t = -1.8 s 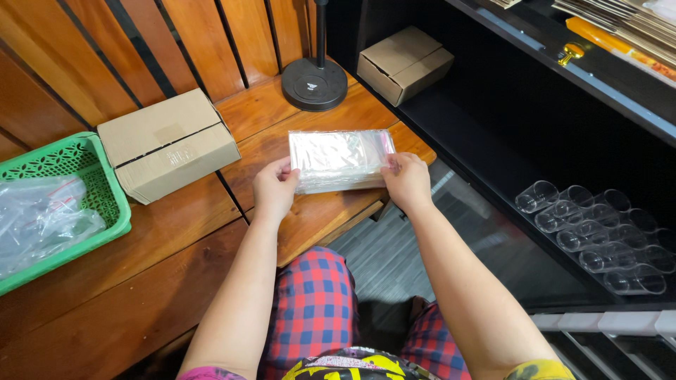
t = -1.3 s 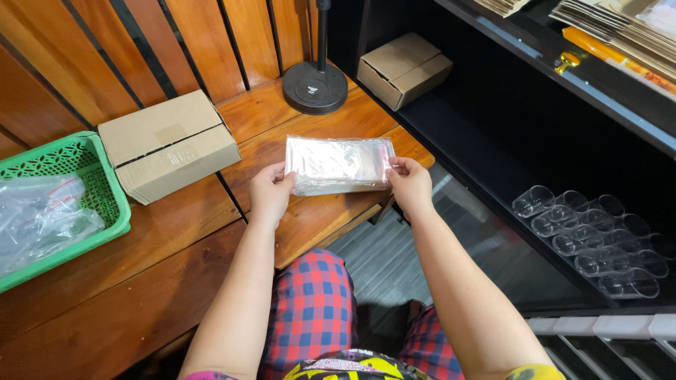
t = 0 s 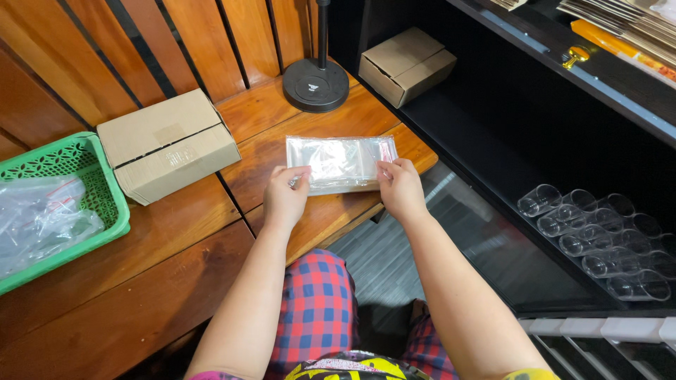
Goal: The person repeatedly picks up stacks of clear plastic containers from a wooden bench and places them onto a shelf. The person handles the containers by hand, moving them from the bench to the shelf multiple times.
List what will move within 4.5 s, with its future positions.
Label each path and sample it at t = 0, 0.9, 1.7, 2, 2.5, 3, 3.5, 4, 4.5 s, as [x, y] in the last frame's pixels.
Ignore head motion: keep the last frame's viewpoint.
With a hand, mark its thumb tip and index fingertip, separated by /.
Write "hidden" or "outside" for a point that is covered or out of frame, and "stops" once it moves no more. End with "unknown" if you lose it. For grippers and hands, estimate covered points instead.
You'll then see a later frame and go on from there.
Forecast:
bundle of clear plastic bags with pink strip: [341, 160] [341, 161] [340, 162] [349, 160] [503, 94] outside outside outside outside
left hand: [307, 179]/[310, 172] [308, 180]/[311, 173] [292, 173]/[283, 152] [299, 172]/[300, 155] [434, 124]/[425, 89] outside outside outside outside
right hand: [379, 175]/[381, 165] [379, 175]/[380, 165] [381, 176]/[383, 164] [396, 178]/[395, 167] [587, 140]/[596, 115] outside outside outside outside

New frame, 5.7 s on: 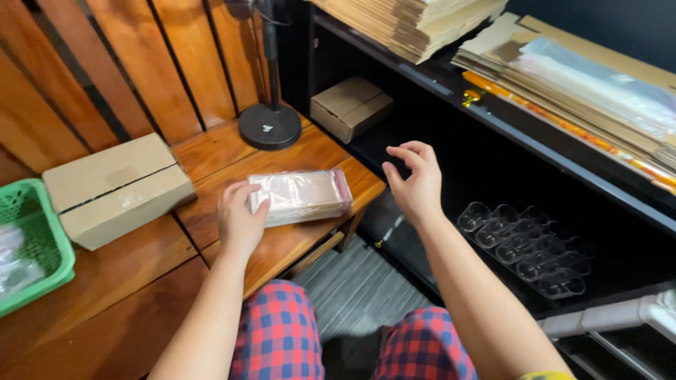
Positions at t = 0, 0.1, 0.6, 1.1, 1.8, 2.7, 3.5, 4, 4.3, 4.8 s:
bundle of clear plastic bags with pink strip: [300, 194] [300, 194] [300, 194] [300, 194] [300, 194] [291, 191] [292, 189] [294, 186] [296, 184] [307, 180]
left hand: [267, 202]/[259, 188] [269, 206]/[261, 189] [266, 207]/[257, 193] [262, 204]/[257, 197] [266, 203]/[248, 188] [267, 205]/[247, 190] [267, 206]/[252, 193] [266, 197]/[254, 182] [266, 195]/[258, 175] [277, 193]/[267, 173]
right hand: [385, 165]/[389, 148] [365, 176]/[368, 160] [317, 207]/[317, 193] [320, 209]/[317, 196] [323, 211]/[318, 195] [324, 211]/[319, 196] [324, 213]/[320, 197] [323, 211]/[318, 197] [335, 196]/[336, 187] [354, 193]/[353, 182]

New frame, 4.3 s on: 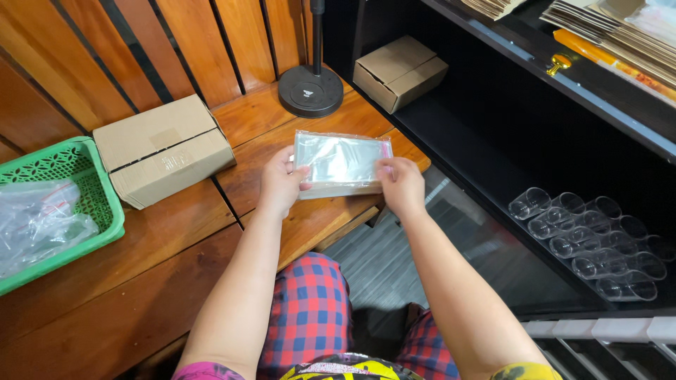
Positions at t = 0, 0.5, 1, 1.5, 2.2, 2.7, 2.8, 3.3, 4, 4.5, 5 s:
bundle of clear plastic bags with pink strip: [342, 159] [353, 156] [432, 113] outside outside outside outside outside outside stops
left hand: [307, 168]/[299, 147] [318, 166]/[308, 144] [377, 122]/[358, 81] [623, 48]/outside outside outside outside outside [448, 132]/[447, 106] [313, 166]/[308, 153] [307, 181]/[291, 164]
right hand: [377, 173]/[379, 163] [398, 171]/[399, 159] [508, 141]/[511, 122] outside outside outside outside outside [602, 127]/[613, 110] [427, 162]/[429, 153] [365, 188]/[367, 168]

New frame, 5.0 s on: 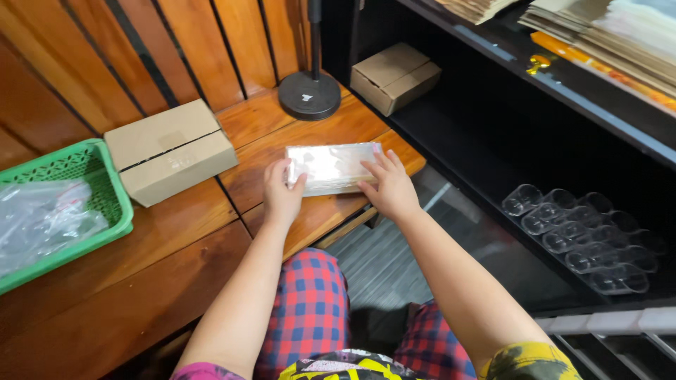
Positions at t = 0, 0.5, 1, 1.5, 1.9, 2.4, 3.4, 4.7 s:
bundle of clear plastic bags with pink strip: [334, 166] [334, 166] [334, 166] [334, 166] [334, 166] [329, 158] [330, 154] [352, 139]
left hand: [305, 177]/[290, 161] [309, 177]/[295, 163] [311, 177]/[295, 161] [310, 177]/[287, 159] [311, 177]/[287, 160] [304, 175]/[286, 161] [305, 168]/[294, 152] [316, 156]/[302, 126]
right hand: [360, 183]/[362, 164] [362, 180]/[358, 164] [364, 180]/[360, 164] [363, 180]/[360, 164] [363, 181]/[360, 165] [363, 181]/[360, 165] [362, 180]/[360, 166] [408, 153]/[408, 141]

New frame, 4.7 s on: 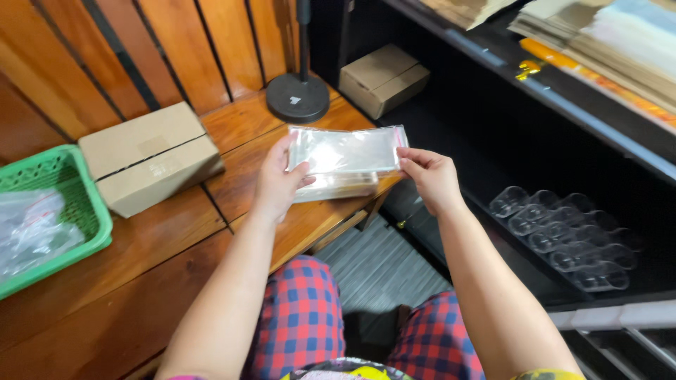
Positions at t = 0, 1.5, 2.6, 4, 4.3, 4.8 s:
bundle of clear plastic bags with pink strip: [346, 150] outside outside outside stops
left hand: [307, 165]/[291, 134] outside [645, 27]/outside [454, 115]/[446, 92] [335, 160]/[328, 146] [300, 193]/[288, 171]
right hand: [399, 160]/[399, 149] outside outside [590, 119]/[591, 116] [469, 143]/[469, 142] [364, 189]/[368, 169]

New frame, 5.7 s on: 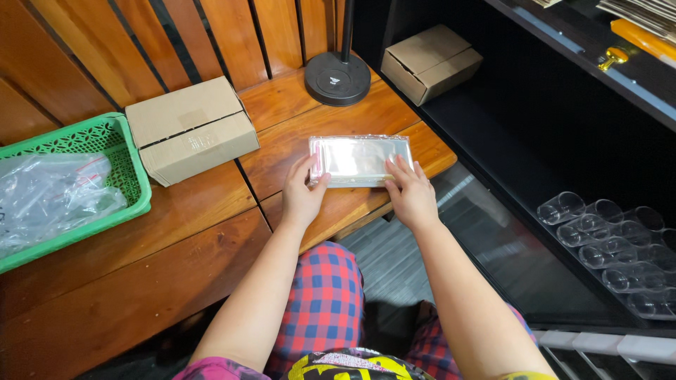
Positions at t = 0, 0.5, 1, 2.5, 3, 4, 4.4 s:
right hand: [387, 182]/[386, 161] [389, 180]/[388, 160] [390, 181]/[387, 161] [401, 177]/[405, 158] [398, 174]/[404, 160] [393, 176]/[395, 164] [393, 177]/[395, 164]

